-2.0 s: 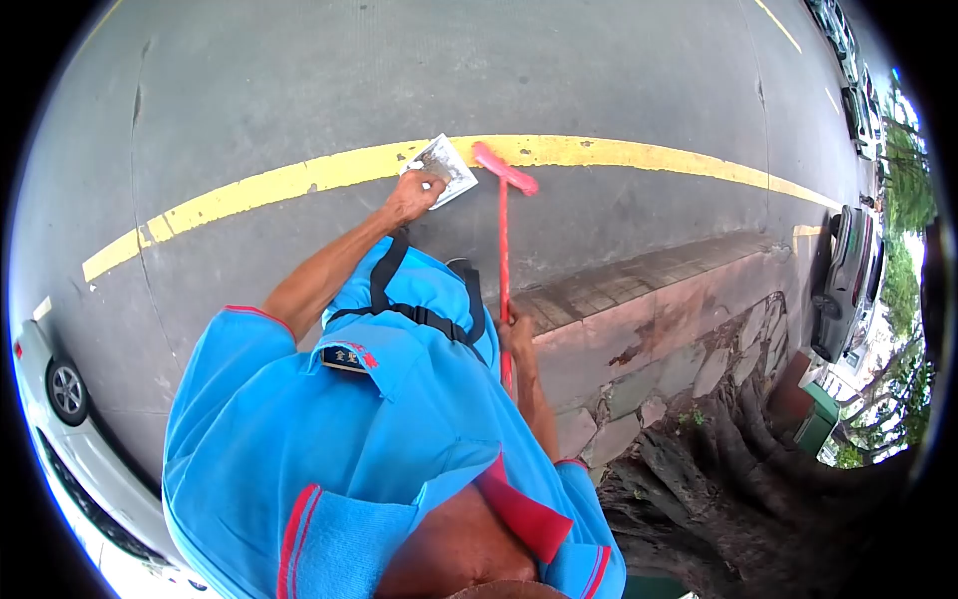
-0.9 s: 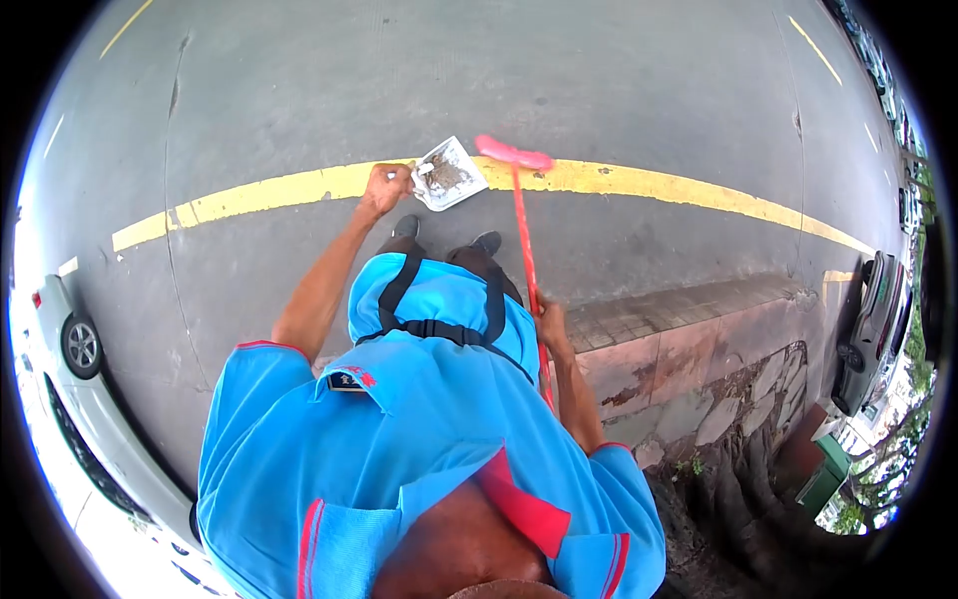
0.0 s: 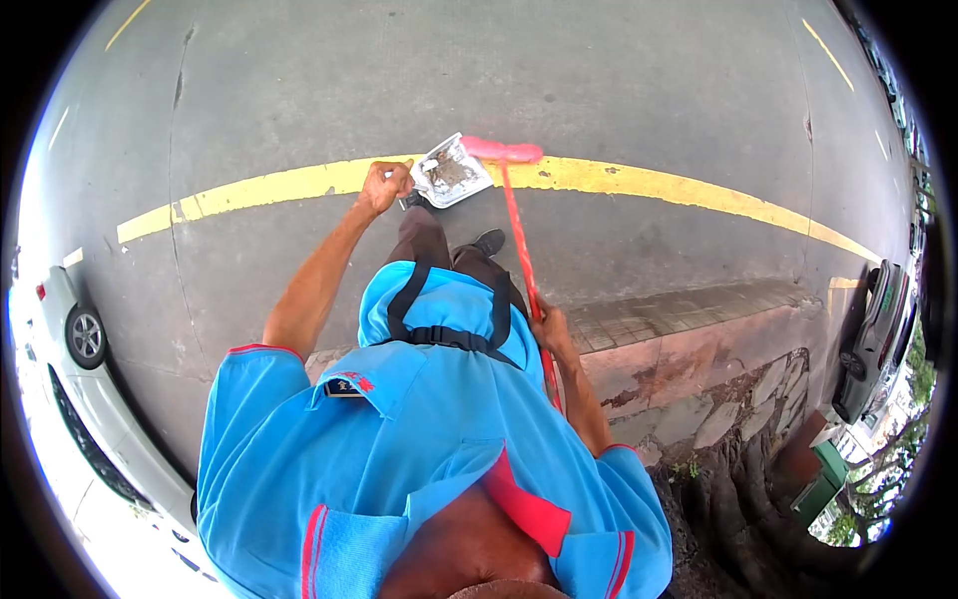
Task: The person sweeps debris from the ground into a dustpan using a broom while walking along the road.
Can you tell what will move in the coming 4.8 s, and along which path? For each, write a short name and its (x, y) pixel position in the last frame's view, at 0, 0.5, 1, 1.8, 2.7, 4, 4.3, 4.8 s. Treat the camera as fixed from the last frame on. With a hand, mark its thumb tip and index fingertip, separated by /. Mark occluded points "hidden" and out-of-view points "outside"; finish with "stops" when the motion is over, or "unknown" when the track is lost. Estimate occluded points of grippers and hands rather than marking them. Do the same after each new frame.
red broom: (519, 234) (552, 210) (503, 239) (526, 194) (596, 243) (516, 232) (534, 191) (502, 179)
white long-handled dustpan: (451, 172) (446, 175) (440, 175) (437, 170) (455, 169) (447, 169) (448, 165) (435, 148)
left hand: (410, 163)/(406, 188) (411, 170)/(405, 196) (408, 169)/(404, 193) (407, 169)/(403, 192) (408, 167)/(407, 191) (410, 167)/(408, 189) (402, 162)/(406, 185) (425, 159)/(434, 173)
right hand: (534, 318)/(539, 292) (560, 269)/(564, 247) (537, 331)/(540, 303) (535, 249)/(537, 230) (582, 281)/(587, 264) (543, 326)/(547, 301) (548, 267)/(551, 240) (523, 235)/(518, 217)

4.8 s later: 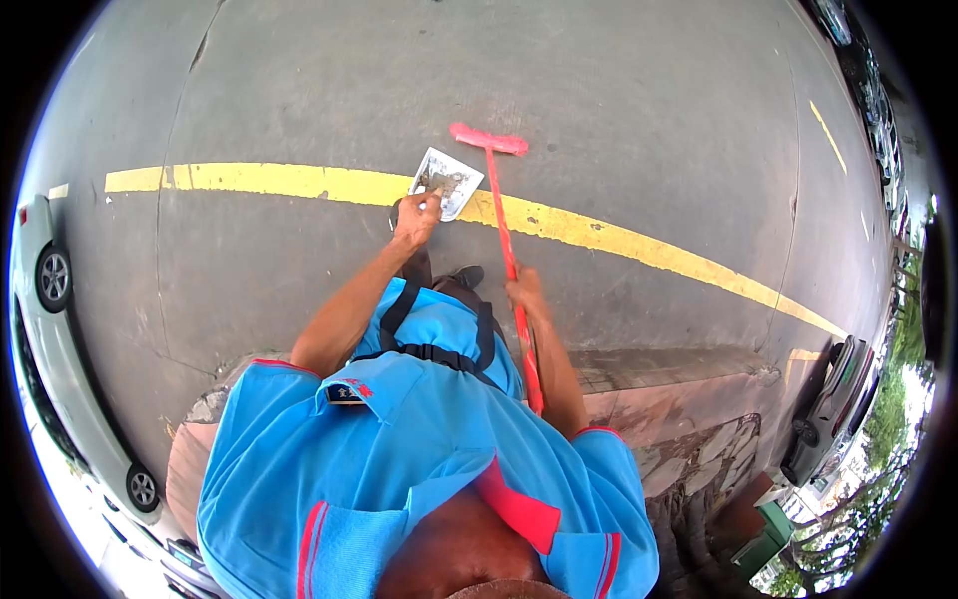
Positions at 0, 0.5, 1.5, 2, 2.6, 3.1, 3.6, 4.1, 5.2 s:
red broom: (500, 225) (519, 228) (518, 215) (482, 244) (498, 189) (480, 238) (529, 200) (492, 230) (499, 222)
white long-handled dustpan: (446, 184) (448, 182) (451, 185) (443, 184) (441, 181) (440, 183) (441, 181) (437, 177) (428, 174)
left hand: (435, 194)/(439, 208) (459, 187)/(455, 200) (442, 180)/(443, 200) stops
right hand: (510, 282)/(507, 264) (531, 300)/(535, 272) (521, 267)/(527, 243) (496, 314)/(494, 288) (497, 226)/(502, 205) (509, 328)/(514, 302) (527, 229)/(533, 211) (514, 318)/(518, 291) (513, 294)/(517, 268)

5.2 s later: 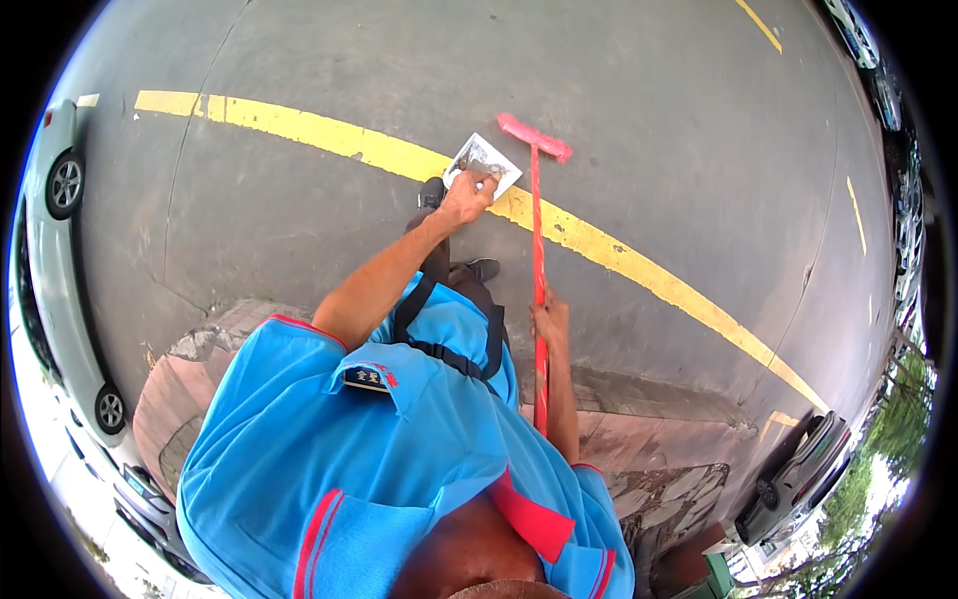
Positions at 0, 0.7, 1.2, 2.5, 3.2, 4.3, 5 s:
red broom: (537, 232) (525, 246) (543, 241) (534, 283) (521, 275) (544, 293) (556, 286)
white long-handled dustpan: (482, 169) (497, 178) (501, 181) (512, 196) (514, 201) (549, 227) (544, 221)
left hand: (493, 182)/(491, 189) (493, 180)/(490, 195) (492, 179)/(489, 196) (496, 182)/(491, 198) (495, 177)/(489, 197) (530, 227)/(516, 242) (534, 227)/(517, 243)
right hand: (535, 306)/(543, 281) (532, 339)/(540, 315) (528, 297)/(536, 276) (527, 350)/(537, 325) (514, 345)/(521, 320) (528, 366)/(537, 341) (536, 342)/(548, 322)

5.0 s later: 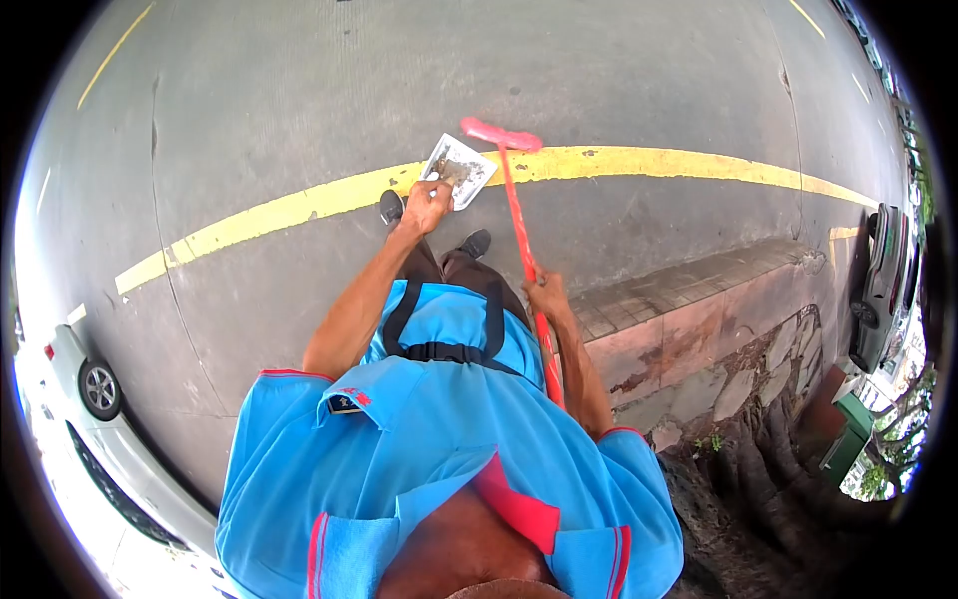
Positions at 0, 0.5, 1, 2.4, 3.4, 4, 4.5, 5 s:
red broom: (518, 222) (547, 204) (506, 237) (529, 201) (551, 212) (521, 238) (585, 222) (558, 250)
white long-handled dustpan: (458, 172) (466, 173) (468, 177) (491, 184) (485, 186) (485, 182) (500, 187) (545, 186)
left hand: (450, 183)/(448, 206) (448, 184)/(449, 205) (446, 183)/(448, 204) (440, 179)/(432, 201) (443, 180)/(437, 206) (445, 180)/(437, 206) (447, 181)/(440, 203) (507, 163)/(495, 183)
right hand: (529, 285)/(532, 260) (549, 255)/(556, 232) (516, 288)/(514, 263) (525, 244)/(521, 234) (553, 266)/(553, 244) (526, 301)/(523, 274) (577, 267)/(578, 247) (552, 308)/(550, 286)

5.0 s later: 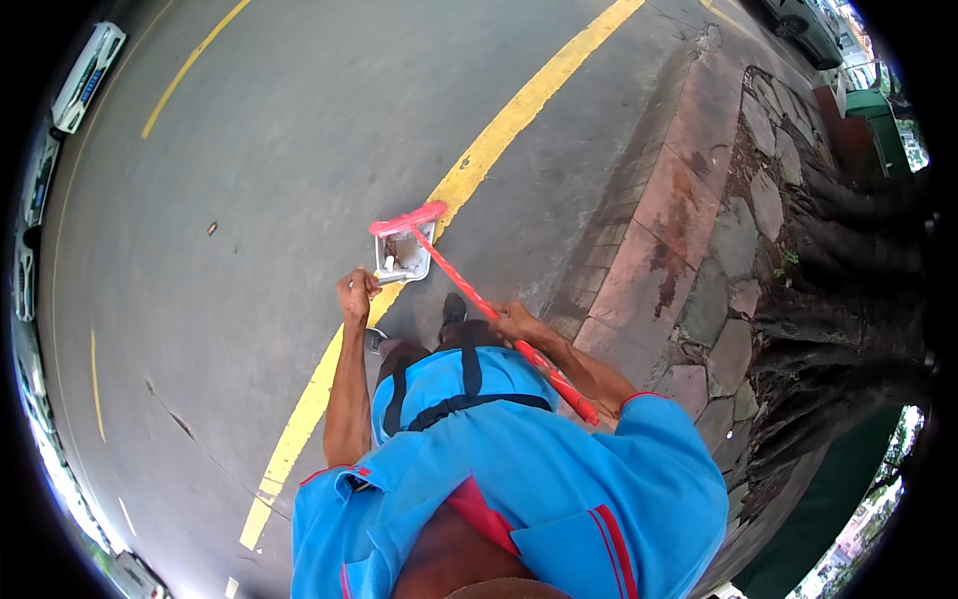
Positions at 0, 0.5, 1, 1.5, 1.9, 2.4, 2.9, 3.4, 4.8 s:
red broom: (460, 282) (487, 222) (459, 255) (477, 195) (462, 221) (484, 164) (458, 222) (480, 171) (471, 209)
white long-handled dustpan: (403, 252) (409, 236) (405, 216) (398, 208) (409, 191) (404, 182) (390, 190) stops
left hand: (361, 267)/(369, 287) (357, 242)/(362, 262) (375, 220)/(380, 234) (376, 210)/(383, 224) (392, 191)/(396, 208) stops
right hand: (495, 328)/(483, 311) (500, 268)/(495, 262) (487, 304)/(485, 286) (482, 230)/(481, 227) (494, 259)/(487, 244) (494, 198)/(491, 197) (502, 269)/(495, 254) (490, 203)/(489, 193) (524, 267)/(521, 247)

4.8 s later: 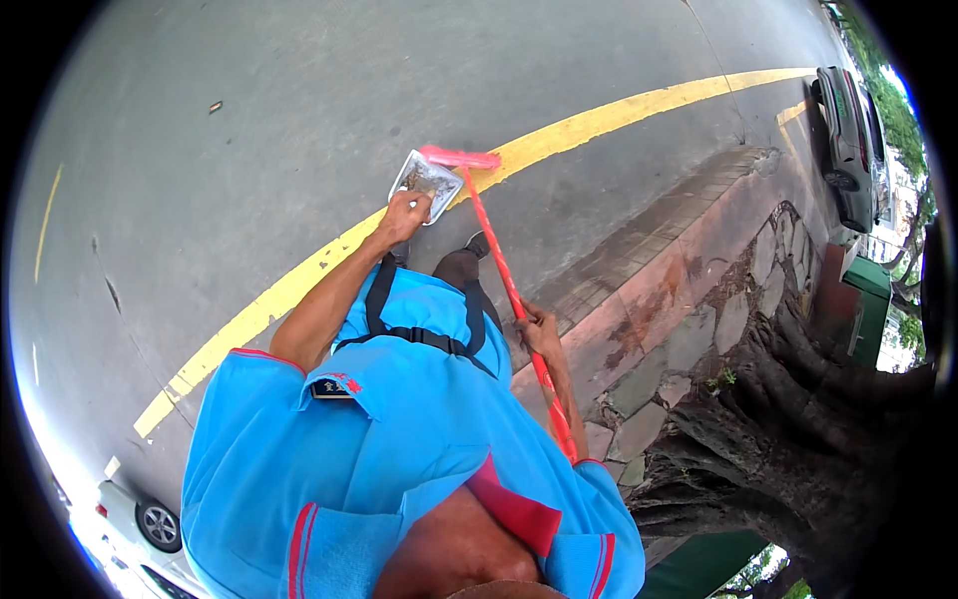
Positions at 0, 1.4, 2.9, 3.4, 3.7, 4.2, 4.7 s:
red broom: (493, 243) (482, 224) (528, 237) (467, 258) (512, 243) (547, 268) (557, 272)
white long-handled dustpan: (425, 187) (419, 191) (434, 194) (430, 193) (436, 194) (442, 194) (494, 200)
left hand: (427, 202)/(426, 216) (429, 199)/(427, 218) (428, 198)/(426, 217) (431, 198)/(427, 217) (425, 198)/(423, 218) (427, 203)/(421, 224) (483, 222)/(467, 235)
right hand: (517, 322)/(520, 298) (500, 292)/(504, 269) (520, 287)/(528, 271) (491, 329)/(495, 305) (518, 324)/(523, 300) (535, 298)/(537, 291) (542, 306)/(546, 295)

